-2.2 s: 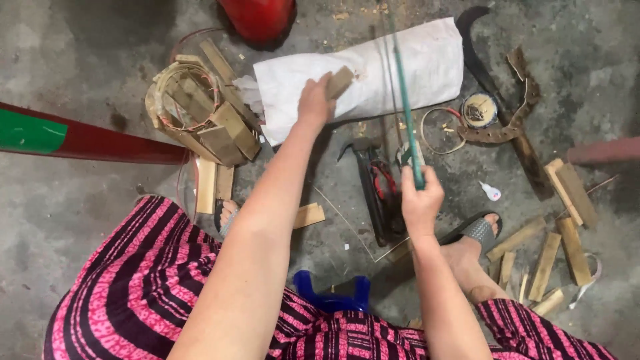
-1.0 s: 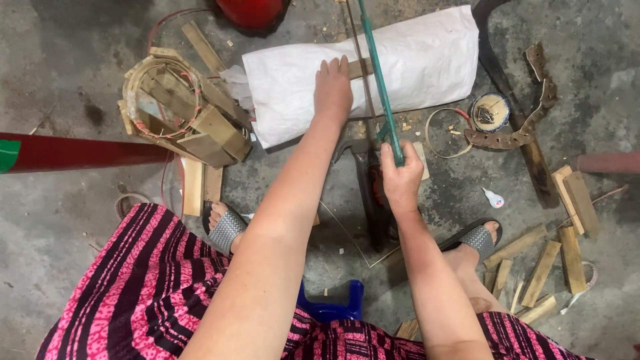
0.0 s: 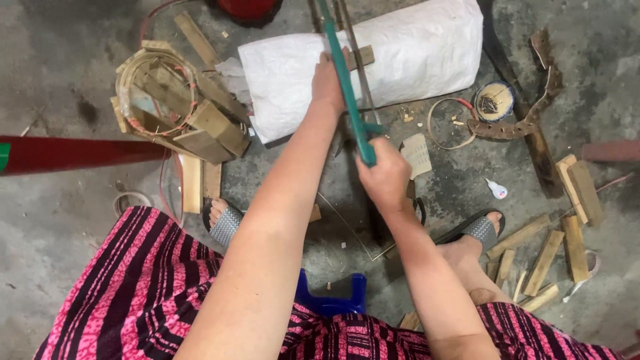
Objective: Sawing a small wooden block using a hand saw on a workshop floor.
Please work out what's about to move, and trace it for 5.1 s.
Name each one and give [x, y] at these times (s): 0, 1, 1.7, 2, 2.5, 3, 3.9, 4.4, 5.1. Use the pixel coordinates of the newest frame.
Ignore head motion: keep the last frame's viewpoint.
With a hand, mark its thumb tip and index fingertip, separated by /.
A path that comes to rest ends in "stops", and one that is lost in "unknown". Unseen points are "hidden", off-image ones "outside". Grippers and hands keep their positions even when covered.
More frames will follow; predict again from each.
green hacksaw: [344, 80] [364, 75] [361, 78] [354, 52] [357, 46] [359, 40] [360, 26] [353, 44] [353, 67]
left hand: [345, 50]/[337, 60] [341, 68]/[338, 49] [339, 75]/[342, 57] [343, 72]/[342, 50] [339, 76]/[344, 55] [340, 78]/[348, 56] stops
right hand: [362, 153]/[370, 155] [372, 142]/[381, 145] [370, 153]/[379, 149] [360, 114]/[367, 117] [359, 107]/[366, 111] [357, 104]/[365, 115] [359, 86]/[366, 99] [351, 105]/[361, 116] [359, 144]/[362, 138]

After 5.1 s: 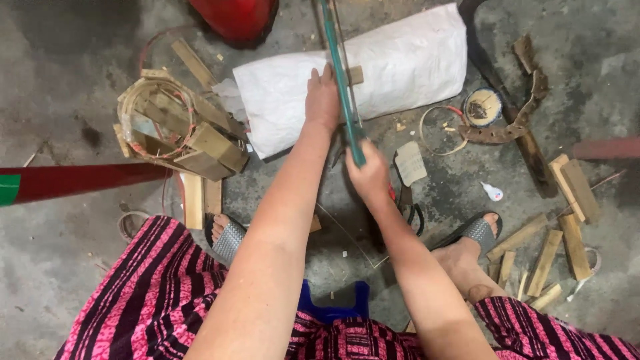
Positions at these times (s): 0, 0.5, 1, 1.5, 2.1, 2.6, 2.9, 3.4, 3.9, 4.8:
green hacksaw: [341, 80] [343, 83] [345, 80] [344, 81] [349, 72] [347, 67] [346, 85] [345, 84] [340, 82] [329, 64]
small flat wooden block: [351, 76] [352, 76] [353, 78] [350, 78] [355, 78] [354, 78] [351, 77] [347, 78] [345, 85] [339, 83]
left hand: [334, 89]/[333, 68] [335, 90]/[336, 70] [331, 93]/[336, 70] [331, 93]/[337, 71] [338, 91]/[338, 69] [336, 92]/[337, 70] [334, 93]/[336, 69] [338, 82]/[337, 68] [326, 70]/[320, 57] [315, 69]/[311, 49]
right hand: [350, 153]/[352, 147] [353, 159]/[358, 161] [350, 150]/[357, 164] [351, 157]/[360, 171] [352, 134]/[357, 134] [351, 124]/[354, 125] [357, 164]/[363, 169] [356, 162]/[361, 167] [354, 169]/[361, 179] [344, 146]/[350, 148]

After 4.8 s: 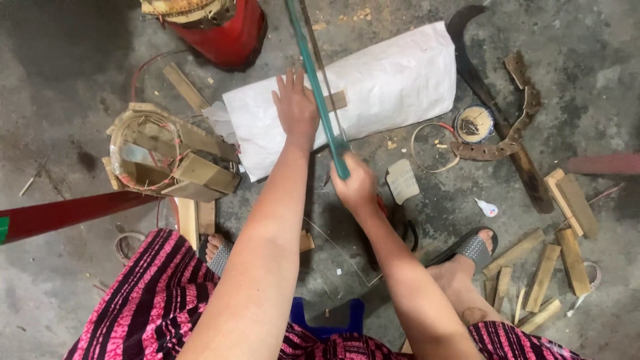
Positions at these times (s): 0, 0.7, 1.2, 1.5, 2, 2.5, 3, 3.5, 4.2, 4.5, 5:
green hacksaw: [316, 88] [325, 107] [321, 80] [321, 101] [321, 94] [325, 80] [319, 77] [319, 79] [327, 101] [326, 103] [329, 106]
right hand: [335, 166]/[341, 168] [343, 191]/[351, 197] [330, 143]/[337, 143] [341, 178]/[348, 184] [334, 167]/[342, 165] [332, 149]/[339, 147] [339, 181]/[345, 181] [327, 146]/[333, 147] [344, 176]/[348, 179] [343, 185]/[348, 188] [348, 191]/[353, 195]

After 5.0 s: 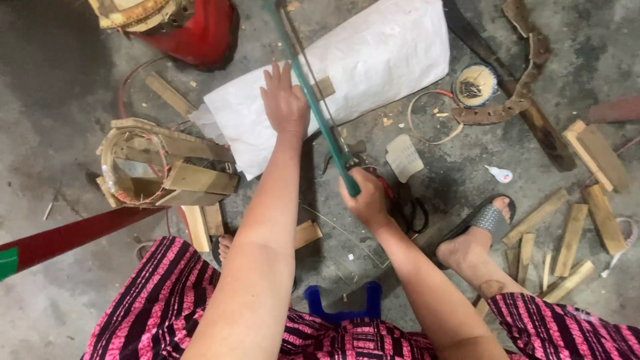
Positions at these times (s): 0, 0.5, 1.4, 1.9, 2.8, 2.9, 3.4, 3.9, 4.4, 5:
green hacksaw: [310, 95] [309, 92] [308, 90] [309, 80] [309, 73] [303, 75] [304, 76] [313, 97] [316, 102] [308, 76]
right hand: [343, 181]/[349, 185] [338, 172]/[342, 177] [337, 166]/[340, 169] [326, 141]/[330, 138] [326, 135]/[332, 133] [325, 141]/[329, 140] [324, 153]/[333, 144] [340, 179]/[345, 180] [342, 183]/[347, 184] [320, 128]/[325, 127]

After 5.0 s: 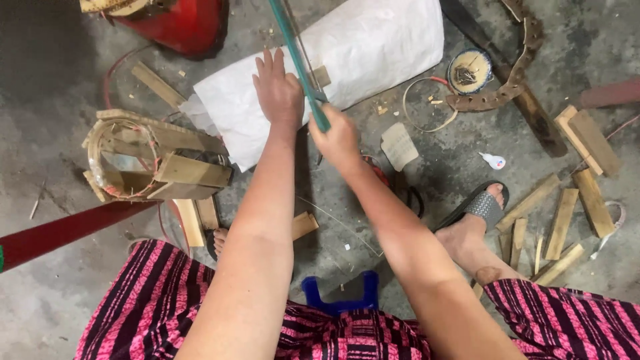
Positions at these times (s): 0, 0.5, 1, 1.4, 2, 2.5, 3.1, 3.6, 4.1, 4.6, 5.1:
green hacksaw: [299, 65] [299, 66] [297, 62] [300, 52] [324, 48] [369, 72] [473, 146] [478, 198] [556, 240] [570, 239] [570, 248]
small flat wooden block: [316, 79] [314, 78] [314, 77] [317, 79] [315, 84] [333, 101] [359, 135] [377, 175] [373, 173] [423, 230] [442, 275]
left hand: [287, 78]/[279, 51] [288, 78]/[279, 49] [287, 76]/[278, 48] [285, 78]/[284, 51] [296, 75]/[281, 42] [318, 83]/[316, 62] [357, 148]/[354, 112] [355, 188]/[352, 145] [340, 195]/[345, 154] [383, 253]/[392, 205] [408, 285]/[423, 265]
right hand: [313, 119]/[318, 118] [312, 121]/[316, 113] [316, 131]/[320, 127] [313, 121]/[320, 120] [328, 106]/[325, 109] [368, 129]/[366, 137] [457, 193]/[441, 209] [484, 240]/[463, 251] [523, 267]/[496, 271] [525, 268]/[509, 247] [549, 284]/[508, 253]

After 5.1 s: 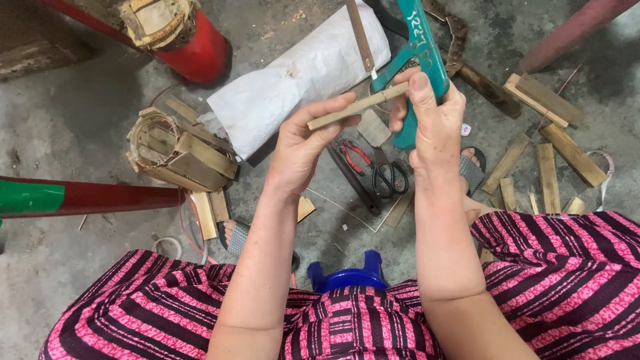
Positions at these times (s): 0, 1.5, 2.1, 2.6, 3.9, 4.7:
green hacksaw: [415, 45] [419, 55] [408, 63] [379, 48] [286, 77] [272, 72]
small flat wooden block: [358, 106] [365, 103] [326, 115] [291, 105] stops
left hand: [340, 123]/[342, 101] [342, 129]/[344, 99] [311, 126]/[314, 110] [279, 108]/[280, 102] [274, 91]/[268, 89] [270, 98]/[268, 88]
right hand: [417, 76]/[399, 82] [393, 100]/[400, 85] [393, 96]/[391, 86] [370, 101]/[369, 96] [304, 119]/[302, 118] [293, 120]/[294, 120]

